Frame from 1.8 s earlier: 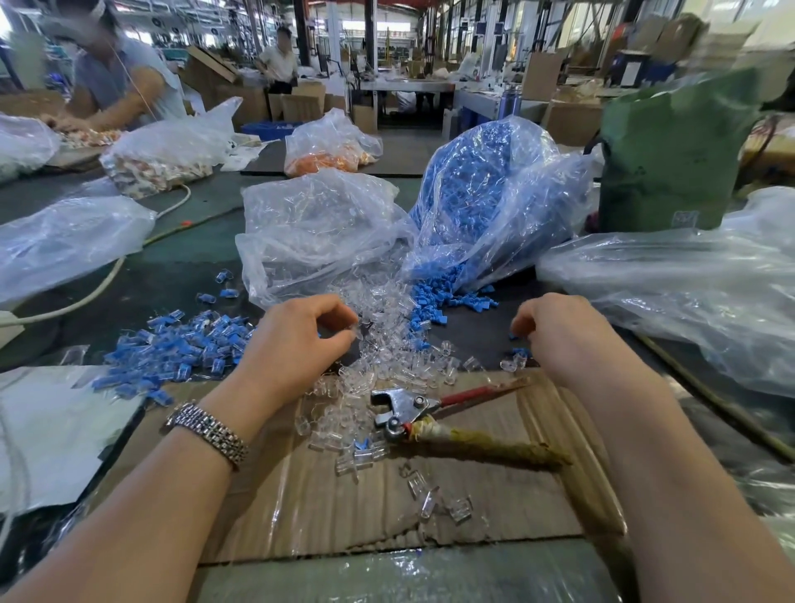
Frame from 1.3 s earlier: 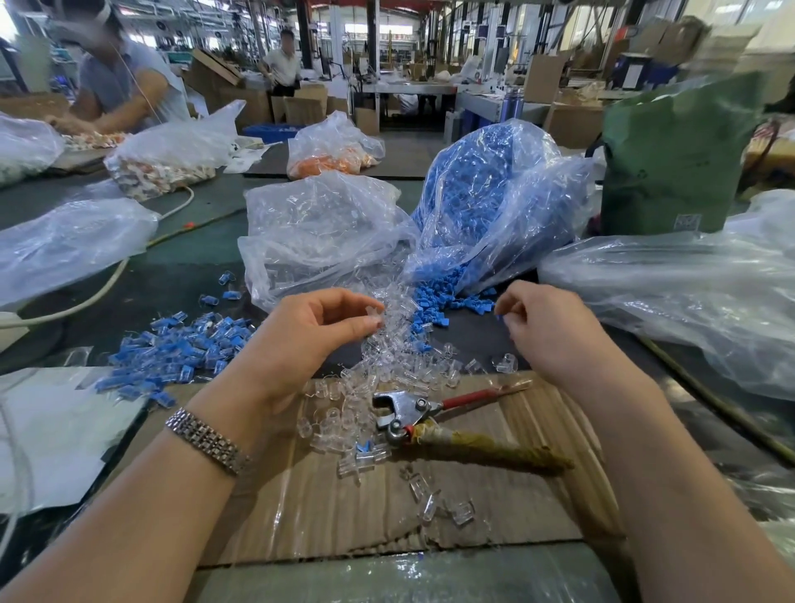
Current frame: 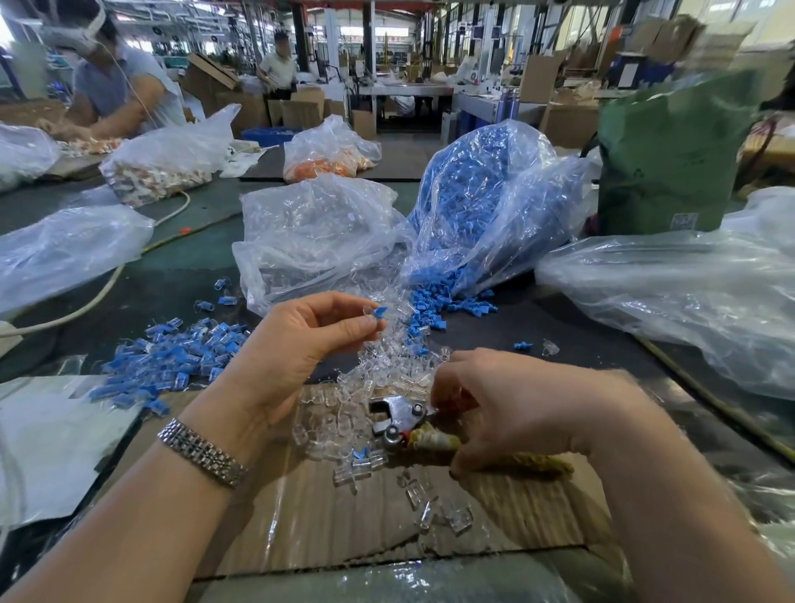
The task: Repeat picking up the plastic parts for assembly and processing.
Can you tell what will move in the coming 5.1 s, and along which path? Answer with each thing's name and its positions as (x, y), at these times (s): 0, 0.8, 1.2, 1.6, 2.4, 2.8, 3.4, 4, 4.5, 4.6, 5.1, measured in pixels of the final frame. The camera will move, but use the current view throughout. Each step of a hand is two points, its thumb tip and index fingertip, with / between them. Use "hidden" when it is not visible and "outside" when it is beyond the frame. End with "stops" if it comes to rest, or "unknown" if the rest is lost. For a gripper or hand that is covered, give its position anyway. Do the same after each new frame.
metal pliers with red and yellow handles: (434, 431) (442, 343) (444, 342) (438, 340) (435, 434) (443, 435) stops
clear plastic housing: hidden hidden hidden hidden hidden (361, 335) (363, 324) (376, 322) (380, 324) (377, 325) (381, 316)
small blue plastic insert: hidden hidden hidden hidden hidden hidden hidden (419, 327) (407, 321) (404, 319) (390, 312)
left hand: (371, 331)/(378, 313) (379, 321)/(384, 300) (385, 322)/(393, 300) (380, 320)/(385, 297) (337, 325)/(359, 313) (349, 333)/(359, 338) (357, 332)/(364, 321) (370, 332)/(374, 315) (377, 332)/(384, 313) (374, 333)/(383, 315) (380, 336)/(390, 307)
right hand: (447, 472)/(433, 409) (420, 358)/(445, 381) (420, 356)/(438, 386) (405, 350)/(433, 379) (410, 437)/(427, 401) (461, 339)/(466, 341) (454, 324)/(430, 320) (424, 322)/(420, 325) (390, 320)/(382, 319) (384, 322)/(378, 322) (397, 307)/(392, 304)

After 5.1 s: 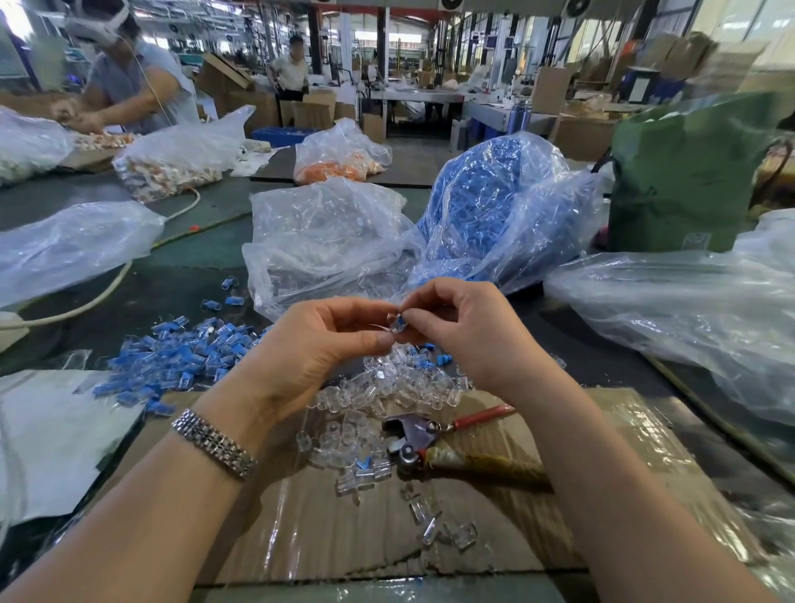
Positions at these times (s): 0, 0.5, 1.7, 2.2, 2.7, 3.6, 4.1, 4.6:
metal pliers with red and yellow handles: (447, 448) (447, 448) (431, 337) (425, 333) (449, 349) (441, 373) stops
clear plastic housing: (391, 324) (386, 325) (376, 308) (378, 313) (307, 309) hidden hidden hidden
small blue plastic insert: (400, 321) (393, 325) (382, 305) (384, 309) (311, 305) hidden hidden hidden
left hand: (390, 345)/(400, 316) (384, 341)/(393, 322) (376, 318)/(380, 299) (381, 321)/(385, 306) (309, 313)/(316, 299) (341, 314)/(378, 298) (369, 321)/(384, 326) (378, 341)/(386, 333)
right hand: (407, 316)/(402, 313) (399, 325)/(397, 323) (414, 356)/(421, 374) (393, 335)/(417, 361) (429, 365)/(459, 358) (478, 320)/(459, 295) (460, 327)/(433, 328) (444, 310)/(448, 314)

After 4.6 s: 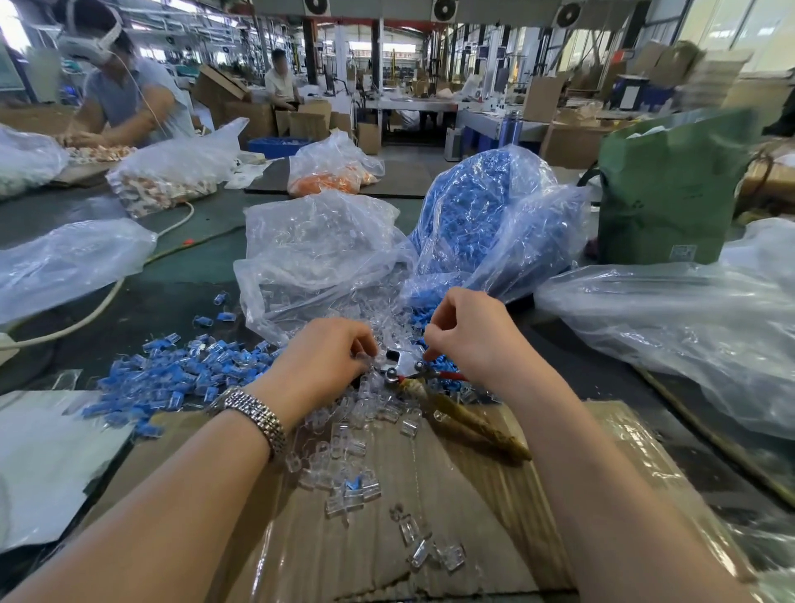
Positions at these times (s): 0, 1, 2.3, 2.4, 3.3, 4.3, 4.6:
metal pliers with red and yellow handles: (430, 390) (430, 390) (430, 390) (430, 392) (420, 352) (432, 421) (426, 430)
clear plastic housing: (371, 359) (382, 341) (370, 338) (367, 336) (360, 323) hidden hidden
small blue plastic insert: hidden (408, 327) (379, 338) (377, 335) (365, 319) hidden hidden
left hand: (368, 357)/(376, 349) (381, 353)/(384, 336) (366, 352)/(377, 338) (363, 351)/(375, 336) (363, 336)/(369, 314) (308, 335)/(323, 326) (342, 357)/(342, 347)
right hand: (433, 326)/(437, 330) (416, 325)/(412, 323) (431, 431)/(443, 366) (436, 433)/(442, 375) (405, 368)/(420, 398) (440, 457)/(426, 403) (432, 467)/(422, 406)

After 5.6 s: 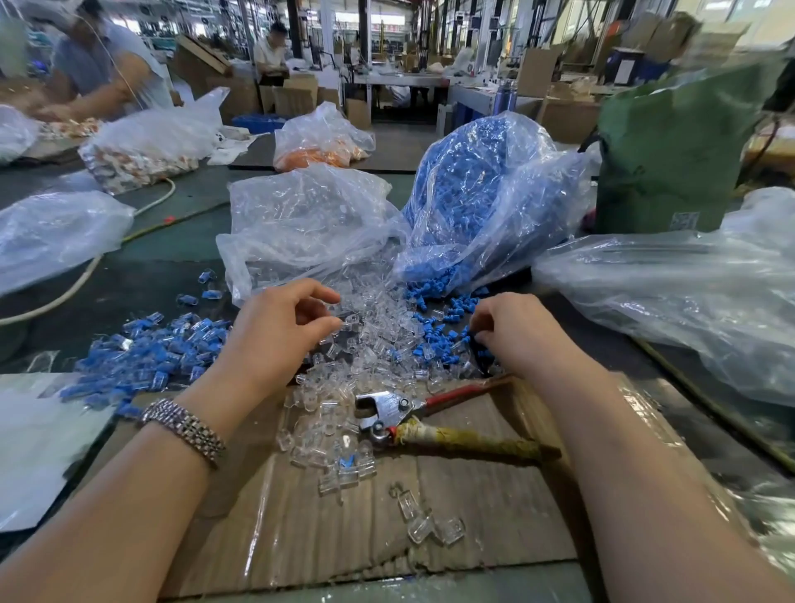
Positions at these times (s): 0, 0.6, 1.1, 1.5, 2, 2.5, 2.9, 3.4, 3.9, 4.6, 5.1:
metal pliers with red and yellow handles: (419, 424) (419, 424) (419, 424) (419, 424) (419, 424) (430, 330) (421, 325) (414, 324) (417, 412) (417, 419) (417, 419)
clear plastic housing: (338, 311) (356, 300) (372, 312) (372, 311) (361, 306) (345, 288) (363, 297) (363, 300) hidden hidden hidden
small blue plastic insert: hidden (406, 301) (380, 314) (381, 312) (371, 303) (351, 282) (369, 292) (368, 295) hidden hidden hidden
left hand: (339, 319)/(340, 299) (345, 305)/(359, 290) (365, 330)/(373, 313) (365, 332)/(378, 310) (357, 321)/(367, 303) (340, 301)/(349, 280) (365, 307)/(368, 283) (363, 311)/(369, 290) (295, 315)/(312, 309) (328, 306)/(332, 304) (344, 310)/(348, 300)
right hand: (480, 333)/(471, 332) (409, 300)/(415, 295) (392, 312)/(379, 307) (392, 313)/(385, 308) (432, 471)/(420, 395) (424, 356)/(429, 368) (405, 342)/(409, 362) (381, 326)/(415, 370) (423, 443)/(418, 398) (423, 358)/(431, 358) (517, 337)/(504, 336)

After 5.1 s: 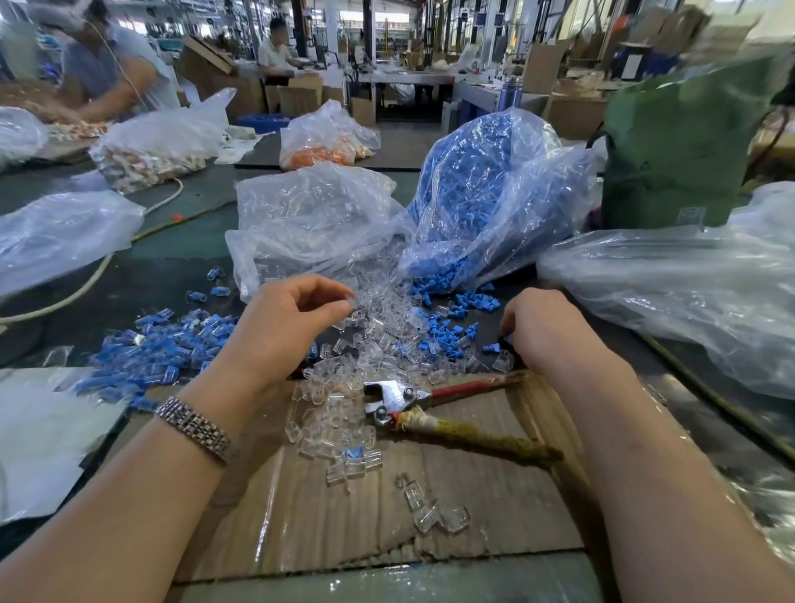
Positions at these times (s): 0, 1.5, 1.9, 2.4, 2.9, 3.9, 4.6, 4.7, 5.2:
metal pliers with red and yellow handles: (424, 413) (418, 414) (440, 322) (429, 320) (424, 326) (423, 419) stops
clear plastic housing: (352, 302) (363, 292) (353, 279) (371, 292) (359, 288) hidden hidden hidden hidden
small blue plastic insert: hidden (373, 290) (360, 273) (377, 287) (362, 283) hidden hidden hidden hidden
clear plastic housing: hidden hidden hidden hidden hidden (342, 316) (364, 299) (368, 300) (382, 311)
left hand: (351, 305)/(355, 295) (360, 307)/(368, 288) (349, 292)/(362, 275) (375, 299)/(381, 276) (359, 299)/(364, 278) (343, 316)/(340, 316) (356, 293)/(372, 299) (361, 295)/(376, 302) (381, 304)/(392, 313)
right hand: (522, 332)/(510, 331) (428, 444)/(426, 399) (415, 344)/(439, 360) (394, 330)/(417, 358) (389, 342)/(429, 358) (436, 334)/(442, 337) (492, 343)/(489, 343) (472, 320)/(475, 321) (392, 315)/(389, 304)

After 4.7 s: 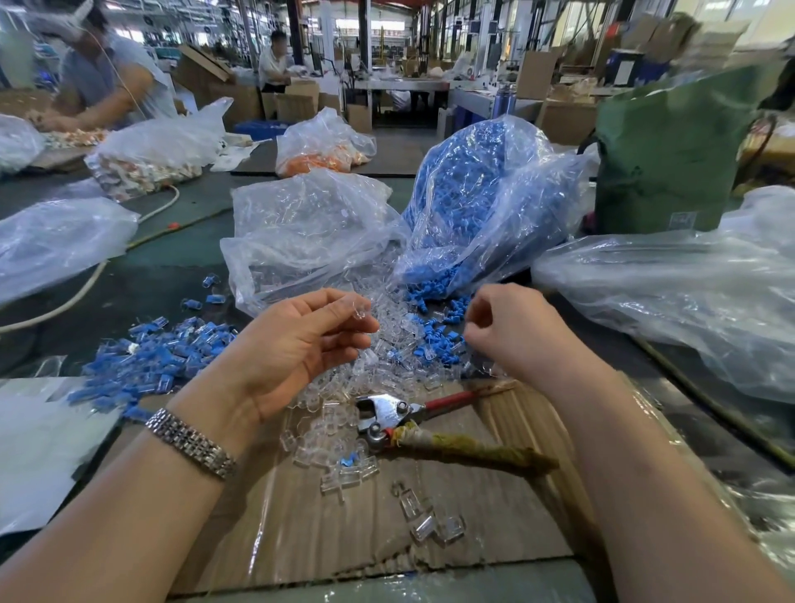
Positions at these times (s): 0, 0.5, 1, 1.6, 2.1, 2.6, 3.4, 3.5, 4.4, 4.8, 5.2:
metal pliers with red and yellow handles: (419, 426) (419, 426) (419, 426) (411, 427) (423, 332) (423, 327) (411, 420) (410, 423) (418, 428) stops
clear plastic housing: (361, 307) (376, 318) (377, 315) (356, 303) (358, 295) (366, 304) hidden hidden hidden hidden hidden
small blue plastic insert: hidden hidden (384, 315) (366, 300) (365, 290) (373, 300) hidden hidden hidden hidden hidden
clear plastic housing: hidden hidden hidden hidden hidden hidden hidden hidden (357, 317) (373, 309) (382, 321)
small blue plastic insert: hidden hidden hidden hidden hidden hidden hidden hidden hidden (453, 320) (393, 321)
left hand: (354, 303)/(370, 309) (374, 312)/(385, 320) (371, 324)/(389, 313) (353, 316)/(365, 301) (357, 308)/(365, 290) (368, 315)/(376, 298) (315, 319)/(326, 311) (351, 329)/(354, 323) (351, 318)/(358, 311) (361, 326)/(375, 314) (373, 342)/(379, 322)
right hand: (467, 326)/(470, 327) (386, 323)/(383, 311) (393, 312)/(386, 300) (427, 450)/(421, 408) (405, 353)/(425, 376) (393, 337)/(417, 371) (415, 450)/(413, 409) (417, 458)/(416, 409) (485, 335)/(452, 325) (466, 317)/(453, 315) (402, 321)/(397, 314)

